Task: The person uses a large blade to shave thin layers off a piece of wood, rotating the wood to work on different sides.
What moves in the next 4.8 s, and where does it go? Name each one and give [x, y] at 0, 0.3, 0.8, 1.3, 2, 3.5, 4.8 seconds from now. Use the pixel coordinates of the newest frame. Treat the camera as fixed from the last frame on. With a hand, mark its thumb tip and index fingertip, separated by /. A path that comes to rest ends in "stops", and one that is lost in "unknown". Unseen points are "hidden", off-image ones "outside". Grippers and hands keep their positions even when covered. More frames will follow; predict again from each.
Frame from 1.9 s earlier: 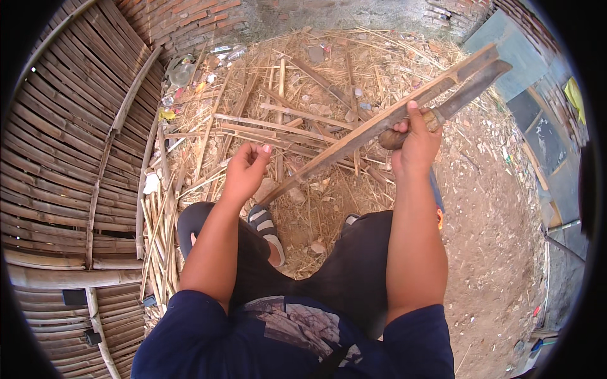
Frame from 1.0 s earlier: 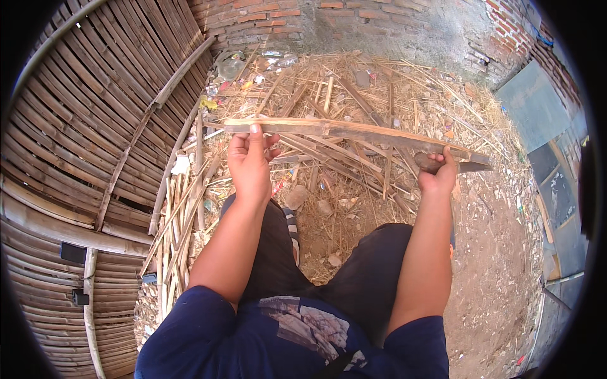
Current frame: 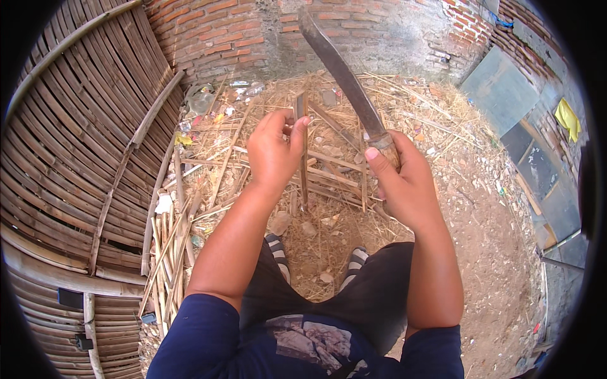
long bamboo slat: [303, 152] [303, 158] [302, 164] [302, 167] [295, 158] [291, 162] [250, 162]
machete with wooden handle: [353, 90] [324, 106] [325, 105] [322, 105] [319, 106] [313, 181] [267, 182]
left hand: [308, 120]/[292, 117] [307, 120]/[292, 116] [306, 116]/[290, 112] [297, 108]/[294, 91] [286, 105]/[283, 96] [279, 107]/[272, 101] [182, 116]/[199, 122]
right hand: [370, 152]/[377, 140] [349, 161]/[361, 146] [347, 165]/[359, 150] [344, 166]/[356, 152] [344, 170]/[356, 154] [329, 204]/[341, 197] [285, 214]/[294, 206]

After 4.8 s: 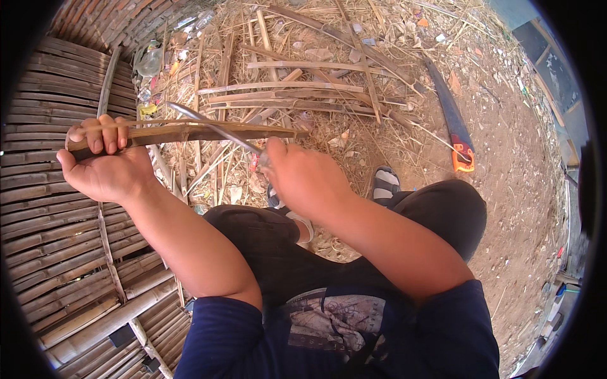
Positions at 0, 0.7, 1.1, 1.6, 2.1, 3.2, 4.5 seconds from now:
long bamboo slat: [185, 134] [210, 139] [209, 144] [209, 141] [198, 151] [184, 146] [215, 146]
machete with wooden handle: [232, 137] [293, 147] [302, 151] [301, 151] [306, 149] [323, 70] [409, 56]
left hand: [61, 150]/[82, 139] [77, 148]/[91, 136] [72, 158]/[85, 148] [77, 157]/[90, 148] [70, 178]/[81, 166] [71, 337]/[74, 336] [83, 171]/[103, 159]
right hand: [273, 174]/[283, 157] [316, 172]/[318, 165] [313, 171]/[317, 164] [319, 176]/[324, 166] [322, 171]/[325, 167] [339, 116]/[355, 106] [388, 76]/[387, 83]

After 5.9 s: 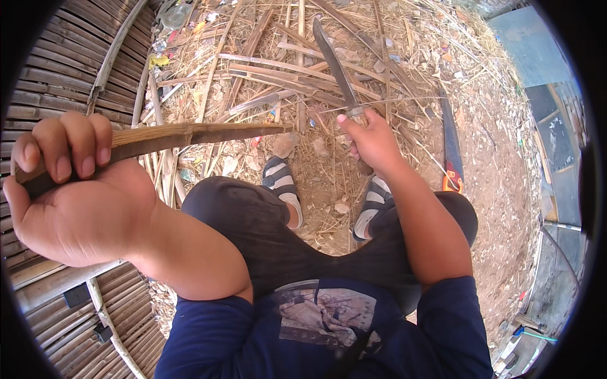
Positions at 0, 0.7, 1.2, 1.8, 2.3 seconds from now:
long bamboo slat: [185, 135] [158, 166] [192, 113] [159, 128] [135, 136]
machete with wooden handle: [341, 81] [265, 59] [236, 41] [311, 104] [283, 102]
right hand: [340, 119]/[347, 120] [274, 139]/[282, 109] [251, 134]/[266, 104] [321, 146]/[334, 144] [290, 144]/[302, 142]

